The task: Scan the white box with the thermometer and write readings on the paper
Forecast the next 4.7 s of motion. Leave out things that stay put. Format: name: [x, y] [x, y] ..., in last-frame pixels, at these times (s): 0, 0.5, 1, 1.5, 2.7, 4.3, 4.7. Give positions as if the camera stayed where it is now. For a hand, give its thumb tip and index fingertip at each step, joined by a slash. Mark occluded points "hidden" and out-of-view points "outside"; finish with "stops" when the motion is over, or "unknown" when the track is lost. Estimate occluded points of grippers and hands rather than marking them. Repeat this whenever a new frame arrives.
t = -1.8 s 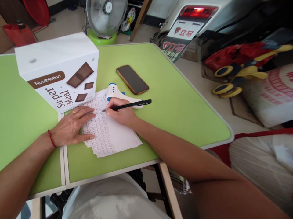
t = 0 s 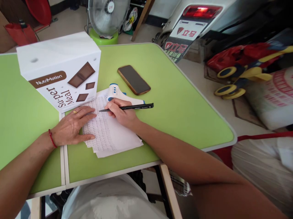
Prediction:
white and blue infrared thermometer: [120, 96] [120, 96] [120, 96] [120, 96] [120, 96] [115, 96] [115, 92]
black pen: [127, 108] [125, 110] [125, 111] [125, 111] [126, 110] [112, 127] [112, 127]
left hand: [96, 138]/[97, 117] [96, 137]/[97, 116] [96, 138]/[98, 116] [96, 137]/[97, 116] [95, 137]/[97, 117] [73, 102]/[70, 89] [72, 103]/[56, 89]
right hand: [106, 104]/[108, 111] [107, 111]/[105, 112] [106, 113]/[105, 113] [107, 112]/[105, 113] [107, 111]/[106, 112] [120, 103]/[117, 91] [118, 103]/[118, 93]

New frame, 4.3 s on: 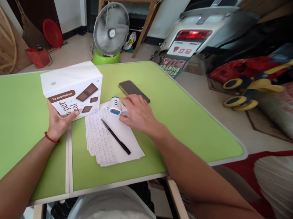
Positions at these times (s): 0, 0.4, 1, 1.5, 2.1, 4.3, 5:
white NutriMotion box: [73, 89] [74, 90] [86, 99] [85, 99] [86, 99] [69, 90] [71, 89]
white and blue infrared thermometer: [118, 107] [118, 104] [105, 129] [105, 129] [105, 129] [122, 110] [122, 110]
black pen: [116, 137] [116, 137] [116, 137] [116, 137] [116, 137] [116, 137] [125, 131]
left hand: [80, 113]/[78, 101] [79, 113]/[66, 101] [85, 118]/[76, 108] [85, 118]/[76, 108] [85, 118]/[76, 108] [71, 111]/[47, 89] [98, 144]/[99, 131]
right hand: [123, 114]/[120, 103] [121, 114]/[121, 105] [100, 140]/[103, 140] [99, 140]/[102, 140] [99, 140]/[102, 141] [110, 124]/[112, 121] [113, 120]/[110, 115]

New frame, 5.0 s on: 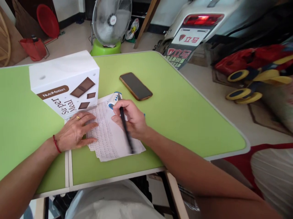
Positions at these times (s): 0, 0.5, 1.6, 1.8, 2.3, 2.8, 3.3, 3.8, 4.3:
black pen: [125, 126] [128, 118] [127, 118] [126, 118] [128, 118] [127, 118] [128, 118] [129, 118] [126, 119]
right hand: [113, 115]/[110, 110] [108, 116]/[107, 116] [108, 117]/[107, 117] [108, 117]/[107, 117] [109, 116]/[108, 117] [109, 117]/[109, 117] [110, 116]/[109, 117] [111, 116]/[110, 117] [107, 118]/[107, 119]

